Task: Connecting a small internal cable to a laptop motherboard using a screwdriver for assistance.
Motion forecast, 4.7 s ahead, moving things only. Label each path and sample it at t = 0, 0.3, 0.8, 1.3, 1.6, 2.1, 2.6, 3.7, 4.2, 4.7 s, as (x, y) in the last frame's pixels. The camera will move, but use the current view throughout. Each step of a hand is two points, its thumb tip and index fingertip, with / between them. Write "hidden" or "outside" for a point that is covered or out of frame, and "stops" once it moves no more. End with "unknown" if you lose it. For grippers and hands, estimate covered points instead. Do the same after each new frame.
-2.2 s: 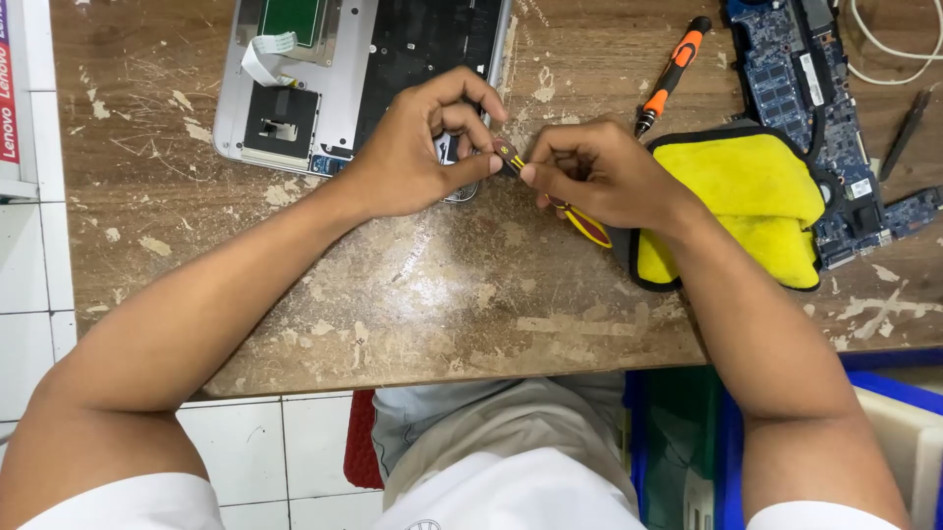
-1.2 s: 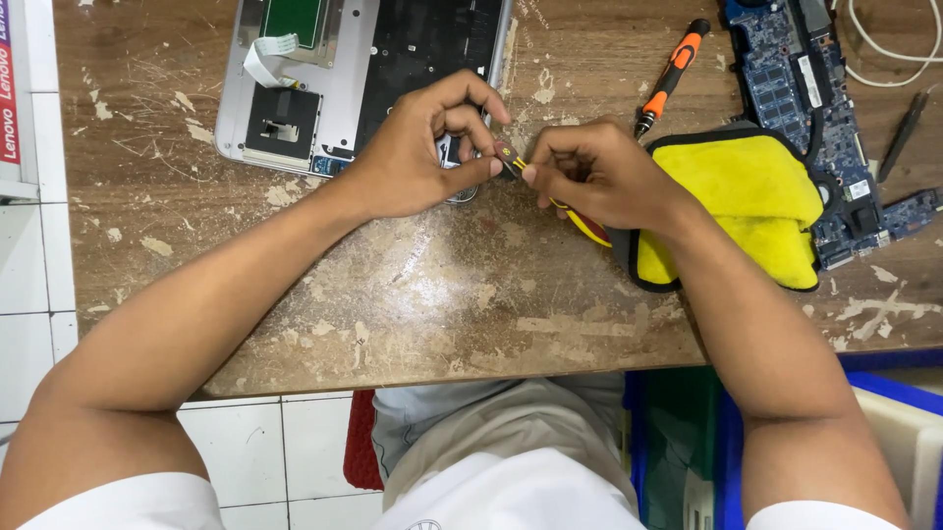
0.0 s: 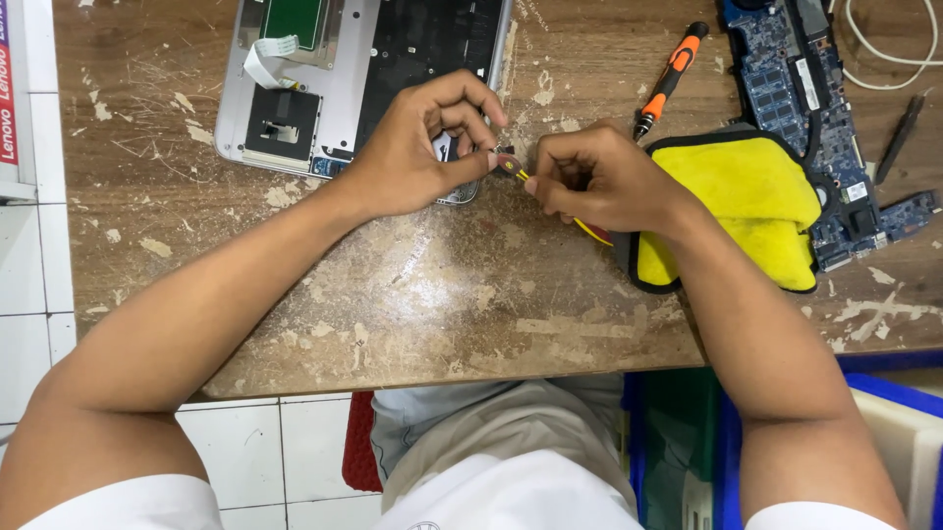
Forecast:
yellow and red toothbrush: (560, 208) (558, 200) (560, 205) (560, 199) (562, 204) (562, 203) (563, 215) (549, 209) (559, 201) (560, 184)
left hand: (494, 161)/(501, 127) (497, 166)/(506, 130) (492, 161)/(499, 126) (494, 165)/(503, 122) (495, 162)/(503, 120) (494, 168)/(504, 128) (497, 167)/(503, 130) (507, 170)/(512, 129) (512, 172)/(510, 129) (505, 163)/(499, 113)
right hand: (522, 188)/(547, 205) (522, 176)/(541, 196) (527, 186)/(545, 202) (525, 174)/(541, 198) (533, 180)/(546, 200) (530, 178)/(540, 194) (542, 194)/(552, 205) (522, 180)/(531, 198) (530, 176)/(531, 185) (530, 150)/(541, 167)

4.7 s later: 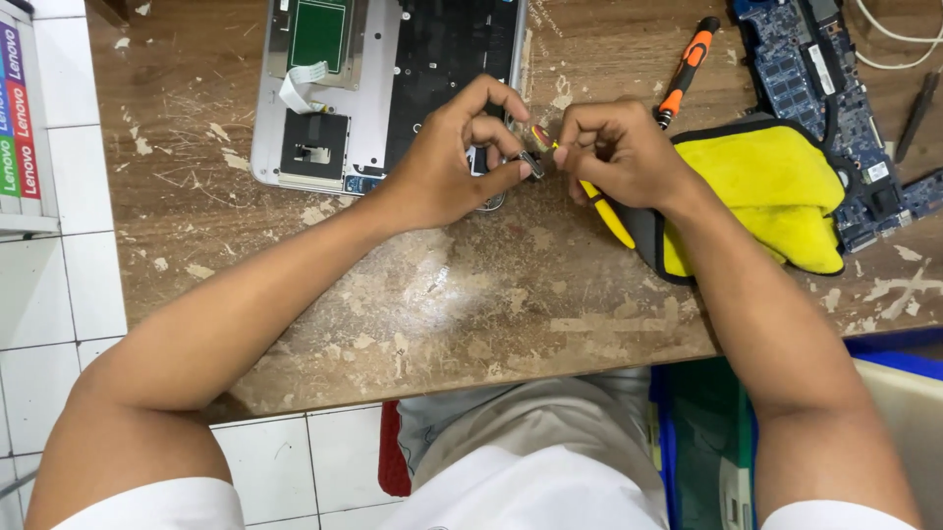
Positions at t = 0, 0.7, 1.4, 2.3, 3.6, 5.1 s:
yellow and red toothbrush: (585, 187) (572, 204) (568, 205) (565, 206) (581, 214) (584, 213)
right hand: (553, 155)/(565, 171) (547, 179)/(556, 193) (538, 180)/(548, 195) (534, 179)/(547, 194) (561, 188)/(568, 204) (550, 184)/(576, 198)

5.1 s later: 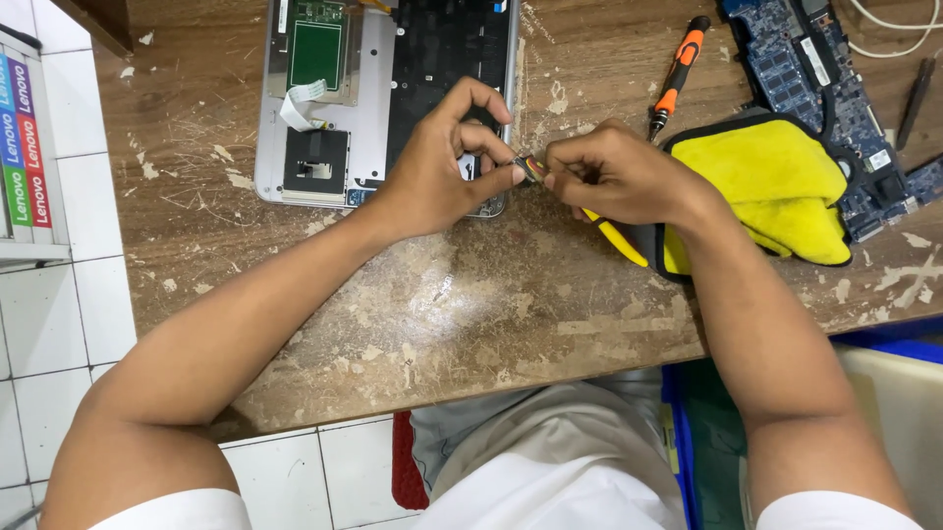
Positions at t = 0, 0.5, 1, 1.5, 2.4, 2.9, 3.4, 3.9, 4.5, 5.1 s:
yellow and red toothbrush: (588, 213) (581, 211) (581, 209) (579, 209) (585, 213) (587, 216) (598, 218) (596, 201) (600, 161) (593, 162)
left hand: (526, 178)/(507, 128) (524, 179)/(507, 128) (525, 180)/(508, 126) (530, 187)/(514, 134) (525, 185)/(510, 128) (527, 184)/(510, 128) (525, 184)/(510, 131) (517, 168)/(525, 139) (517, 163)/(533, 157) (515, 169)/(530, 164)
right hand: (552, 186)/(579, 198) (544, 184)/(575, 197) (543, 180)/(573, 194) (533, 182)/(563, 200) (549, 186)/(580, 201) (552, 190)/(585, 204) (559, 195)/(590, 207) (565, 184)/(577, 197) (560, 175)/(558, 173) (546, 181)/(553, 173)

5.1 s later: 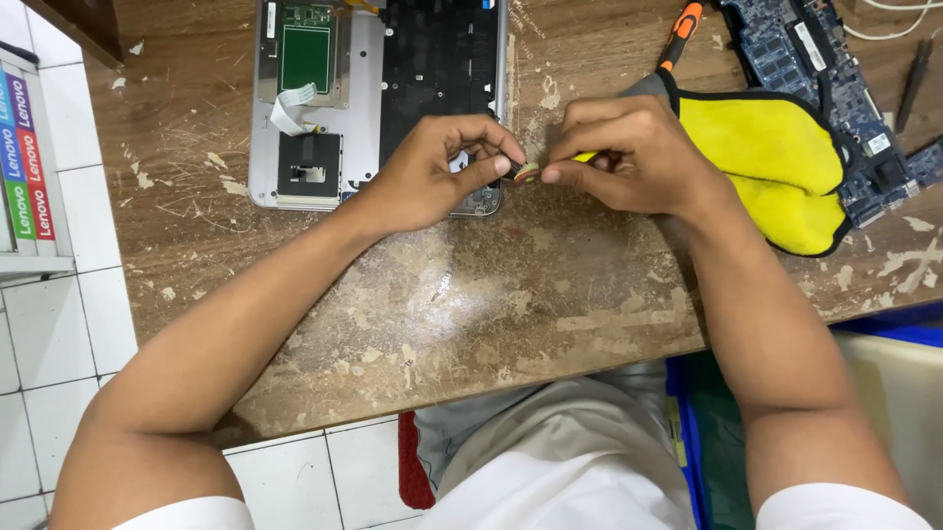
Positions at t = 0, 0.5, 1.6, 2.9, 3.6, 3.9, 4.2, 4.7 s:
yellow and red toothbrush: (586, 156) (582, 162) (563, 168) (582, 146) (584, 148) (587, 154) stops
left hand: (509, 166)/(523, 161) (512, 170)/(524, 163) (512, 166)/(523, 164) (515, 185)/(522, 145) (523, 196)/(520, 129) (521, 196)/(518, 129) (524, 193)/(517, 126) (515, 206)/(523, 132)
right hand: (540, 177)/(547, 169) (538, 187)/(541, 181) (516, 191)/(526, 184) (529, 157)/(542, 157) (533, 145)/(528, 138) (533, 158)/(529, 153) stops

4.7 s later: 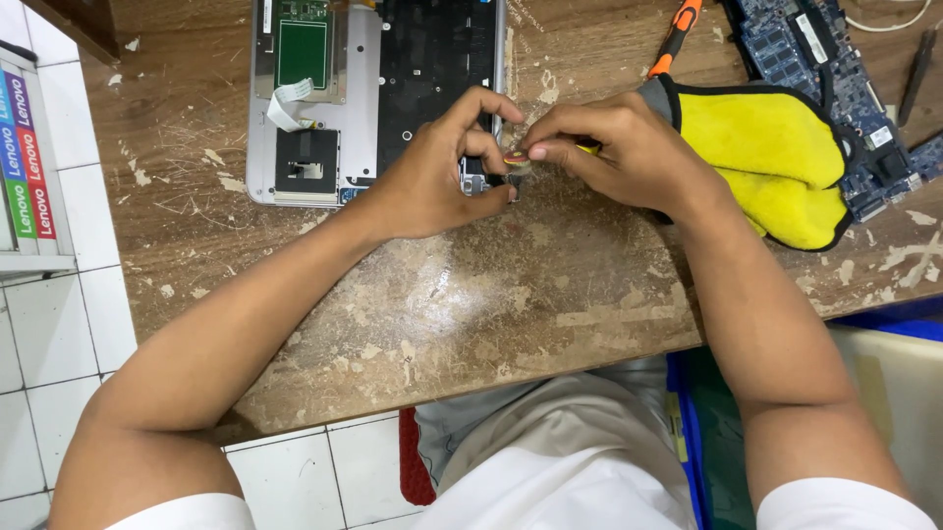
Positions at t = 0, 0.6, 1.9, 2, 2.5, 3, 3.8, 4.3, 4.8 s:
left hand: (514, 201)/(521, 126) (506, 211)/(521, 140) (506, 205)/(515, 136) (512, 202)/(513, 135) (505, 200)/(512, 133) (495, 201)/(508, 137) (501, 204)/(511, 137) stops
right hand: (534, 154)/(528, 150) (536, 184)/(524, 180) (535, 181)/(525, 174) (533, 166)/(529, 164) (526, 173)/(515, 168) (524, 164)/(515, 167) (526, 161)/(515, 163) (526, 183)/(521, 185) (524, 161)/(515, 168)

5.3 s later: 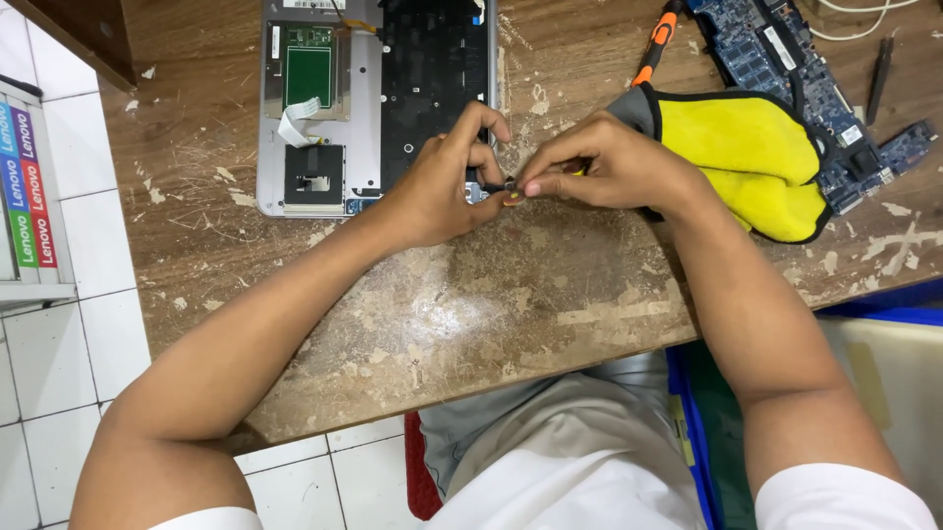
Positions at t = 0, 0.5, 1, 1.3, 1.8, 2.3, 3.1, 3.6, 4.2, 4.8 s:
left hand: (501, 209)/(507, 146) (503, 203)/(506, 143) (500, 204)/(507, 144) (503, 205)/(509, 143) (503, 201)/(506, 140) (503, 200)/(504, 138) (501, 202)/(504, 140) (502, 202)/(505, 141) (502, 200)/(504, 141) (511, 179)/(519, 165)
right hand: (520, 190)/(514, 193) (524, 170)/(514, 165) (528, 194)/(514, 187) (522, 180)/(511, 177) (528, 175)/(518, 169) (523, 171)/(513, 166) (527, 176)/(517, 170) (524, 173)/(515, 168) (530, 190)/(522, 184) (533, 203)/(546, 192)

